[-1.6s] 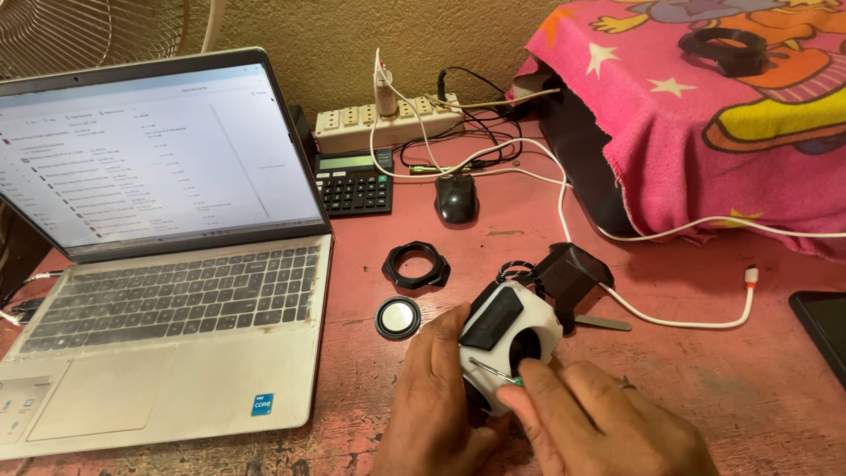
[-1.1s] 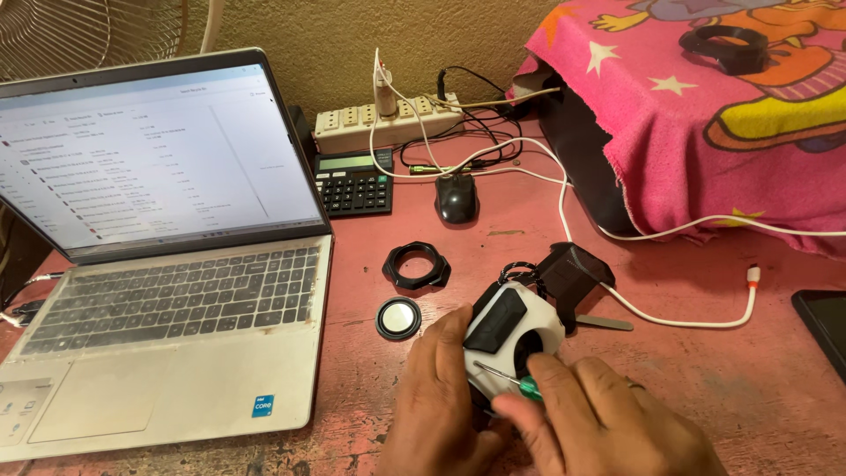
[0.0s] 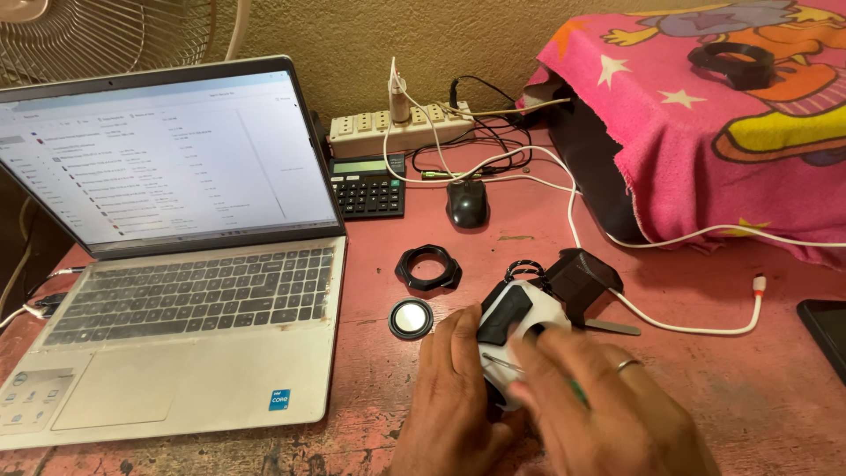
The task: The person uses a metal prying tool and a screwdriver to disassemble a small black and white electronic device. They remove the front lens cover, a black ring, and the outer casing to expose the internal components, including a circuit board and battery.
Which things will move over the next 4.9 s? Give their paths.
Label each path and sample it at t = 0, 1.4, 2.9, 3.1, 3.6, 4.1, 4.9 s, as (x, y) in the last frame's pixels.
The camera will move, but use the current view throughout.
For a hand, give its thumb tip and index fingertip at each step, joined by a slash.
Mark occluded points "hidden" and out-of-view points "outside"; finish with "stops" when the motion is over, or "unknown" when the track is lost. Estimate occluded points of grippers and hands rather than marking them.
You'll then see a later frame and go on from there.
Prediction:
green-handled screwdriver: (542, 379) (566, 361) (593, 346) (592, 348) (594, 347) (612, 312) (568, 304)
black speaker body with electronics: (489, 308) (475, 344) (477, 329) (476, 329) (475, 332) (477, 317) (485, 314)
white speaker casing half: (520, 336) (517, 343) (514, 327) (514, 329) (513, 332) (498, 309) (510, 312)
left hand: (529, 410)/(474, 306) (522, 422)/(454, 287) (529, 387)/(474, 269) (514, 388)/(470, 269) (500, 384)/(468, 268) (500, 362)/(458, 247) (517, 360)/(472, 228)
right hand: (527, 394)/(540, 341) (574, 379)/(563, 332) (605, 358)/(591, 330) (617, 354)/(602, 341) (613, 353)/(596, 342) (633, 324)/(620, 308) (594, 299)/(561, 323)

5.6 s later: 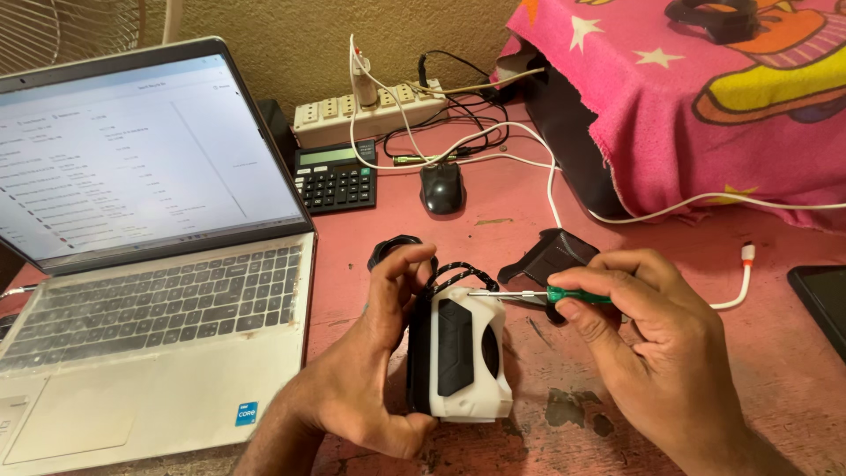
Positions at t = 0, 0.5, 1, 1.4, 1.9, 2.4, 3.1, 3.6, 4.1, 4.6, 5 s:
green-handled screwdriver: (551, 294) (549, 303) (556, 290) (555, 286) (552, 283) (557, 284) (519, 308) (520, 308) (547, 296) (545, 300) (530, 282)
black speaker body with electronics: (420, 353) (438, 357) (440, 358) (439, 353) (436, 351) (447, 354) (469, 336) (479, 337) (400, 326) (420, 340) (419, 335)
white speaker casing half: (468, 354) (491, 358) (489, 357) (490, 353) (488, 349) (497, 352) (504, 344) (515, 344) (445, 335) (467, 347) (466, 340)
left hand: (415, 421)/(424, 246) (443, 423)/(434, 242) (446, 426)/(434, 241) (451, 419)/(433, 237) (445, 413)/(437, 240) (481, 429)/(444, 240) (488, 414)/(434, 189) (503, 414)/(435, 190) (403, 397)/(401, 220) (432, 415)/(432, 236) (437, 412)/(415, 230)
right hand: (564, 309)/(562, 275) (563, 304)/(568, 283) (572, 308)/(563, 275) (565, 305)/(557, 272) (561, 303)/(552, 262) (568, 292)/(559, 266) (541, 318)/(531, 305) (531, 308)/(527, 300) (553, 314)/(547, 275) (551, 315)/(548, 269) (533, 298)/(542, 270)

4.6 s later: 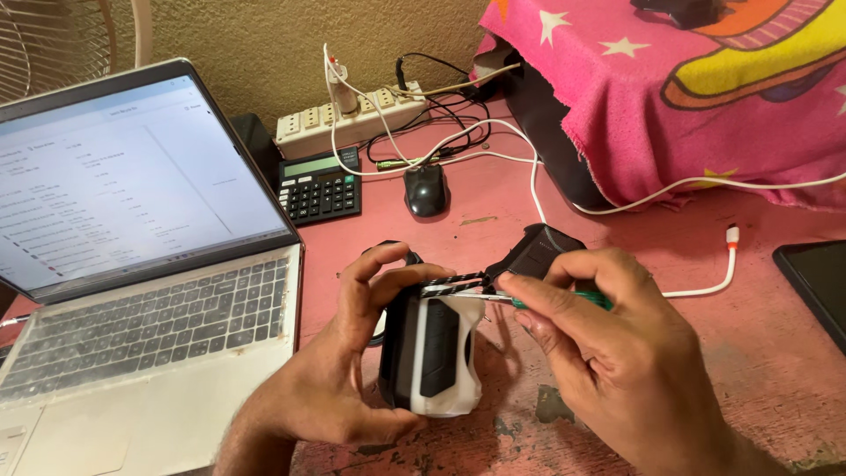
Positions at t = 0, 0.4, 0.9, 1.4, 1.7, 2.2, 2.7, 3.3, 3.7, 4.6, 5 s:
green-handled screwdriver: (518, 301) (504, 284) (506, 287) (528, 278) (562, 246) (523, 266) (525, 260) (547, 319) (537, 288) (558, 279) (582, 280)
black speaker body with electronics: (399, 349) (398, 344) (401, 341) (410, 336) (437, 330) (443, 335) (422, 328) (334, 291) (364, 299) (380, 332) (369, 308)
white speaker casing half: (447, 353) (446, 346) (448, 344) (462, 340) (466, 329) (484, 339) (466, 333) (330, 241) (363, 250) (447, 341) (423, 305)
left hand: (415, 423)/(405, 244) (420, 419)/(389, 239) (423, 415)/(381, 230) (453, 430)/(439, 263) (464, 395)/(406, 222) (476, 412)/(378, 199) (458, 400)/(363, 200) (241, 260)/(330, 221) (272, 271)/(351, 240) (420, 429)/(403, 241) (469, 375)/(383, 241)
right hand: (526, 316)/(518, 271) (508, 300)/(516, 270) (520, 304)/(509, 269) (561, 282)/(537, 284) (580, 248)/(554, 229) (529, 276)/(519, 227) (538, 288)/(521, 226) (546, 328)/(537, 307) (514, 285)/(509, 271) (519, 325)/(506, 277) (560, 298)/(553, 272)

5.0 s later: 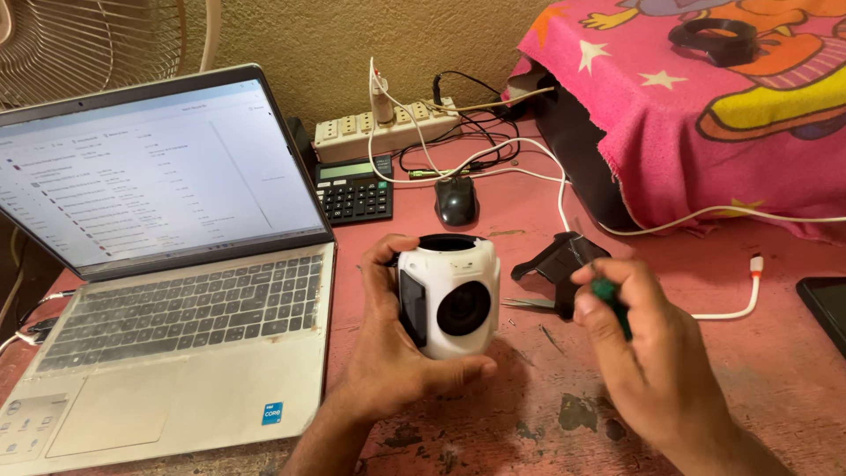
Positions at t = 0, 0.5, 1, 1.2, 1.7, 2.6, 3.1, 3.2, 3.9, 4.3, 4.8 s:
green-handled screwdriver: (600, 287) (587, 295) (615, 321) (601, 330) (533, 318) (515, 318) (518, 314) (500, 311) (517, 302) (512, 307) (520, 302)
black speaker body with electronics: (402, 299) (405, 300) (391, 305) (394, 301) (375, 301) (375, 293) (374, 296) (368, 293) (373, 296) stops
white speaker casing half: (452, 299) (460, 300) (446, 297) (447, 293) (427, 294) (427, 301) (425, 301) (422, 298) (426, 299) stops
left hand: (494, 365)/(416, 238) (498, 372)/(419, 239) (342, 286)/(396, 238) (337, 283)/(397, 234) (419, 305)/(350, 233) (420, 321)/(350, 236) (421, 314)/(347, 236) (417, 314)/(344, 237) (425, 312)/(347, 241) (434, 314)/(359, 241) (435, 311)/(360, 241)
right hand: (578, 303)/(572, 278) (580, 311)/(606, 290) (618, 327)/(669, 283) (604, 335)/(652, 294) (532, 336)/(547, 306) (516, 330)/(513, 307) (509, 322)/(513, 294) (511, 320)/(511, 297) (518, 322)/(519, 279) (527, 314)/(517, 285) (526, 312)/(513, 282)

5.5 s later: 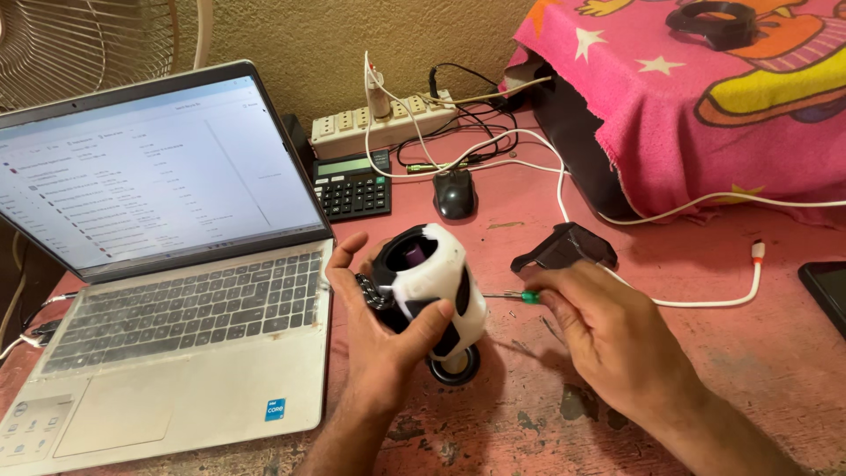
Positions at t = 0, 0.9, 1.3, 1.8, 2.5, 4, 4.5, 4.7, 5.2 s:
green-handled screwdriver: (527, 296) (542, 281) (579, 251) (570, 299) (562, 331) (530, 310) (560, 297) stops
black speaker body with electronics: (385, 288) (487, 319) (414, 274) (402, 286) (433, 312) (440, 319) (441, 310) (443, 310) (435, 304)
white speaker casing half: (440, 291) (528, 313) (463, 279) (459, 305) (488, 326) (488, 332) (496, 313) (496, 314) (489, 310)
left hand: (446, 307)/(361, 235) (516, 350)/(485, 273) (451, 325)/(377, 206) (444, 340)/(385, 209) (463, 375)/(407, 230) (463, 376)/(418, 223) (479, 361)/(404, 230) (481, 362)/(410, 236) (476, 354)/(403, 231)
right hand: (545, 294)/(531, 279) (568, 276)/(542, 285) (587, 272)/(568, 258) (582, 312)/(582, 269) (574, 311)/(563, 358) (551, 323)/(546, 319) (595, 280)/(565, 301) (575, 301)/(563, 297) (577, 297)/(554, 284)

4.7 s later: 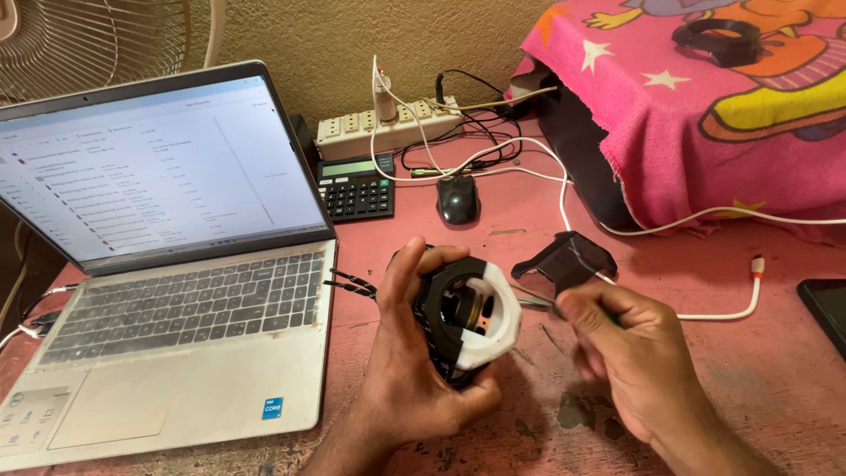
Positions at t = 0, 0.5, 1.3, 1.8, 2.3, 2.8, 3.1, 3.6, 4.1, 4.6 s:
green-handled screwdriver: (555, 305) (555, 300) (552, 292) (553, 292) (551, 289) (546, 310) (589, 283) (571, 293) (595, 276) (585, 273)
black speaker body with electronics: (443, 313) (435, 307) (429, 305) (432, 305) (432, 308) (437, 333) (455, 337) (483, 337) (461, 330) (448, 326)
white speaker casing half: (496, 319) (489, 315) (481, 310) (483, 311) (482, 312) (490, 335) (508, 335) (537, 344) (557, 328) (567, 321)
left hand: (479, 367)/(413, 238) (474, 359)/(406, 233) (471, 354)/(398, 227) (473, 355)/(408, 228) (477, 360)/(397, 220) (484, 403)/(427, 233) (504, 401)/(453, 253) (505, 387)/(444, 234) (467, 355)/(468, 260) (425, 304)/(469, 288)
right hand: (575, 309)/(562, 304) (577, 304)/(554, 291) (572, 311)/(557, 286) (568, 303)/(551, 283) (556, 298)/(543, 275) (538, 320)/(532, 300) (545, 307)/(557, 286) (530, 370)/(549, 308) (562, 341)/(563, 292) (595, 307)/(558, 274)

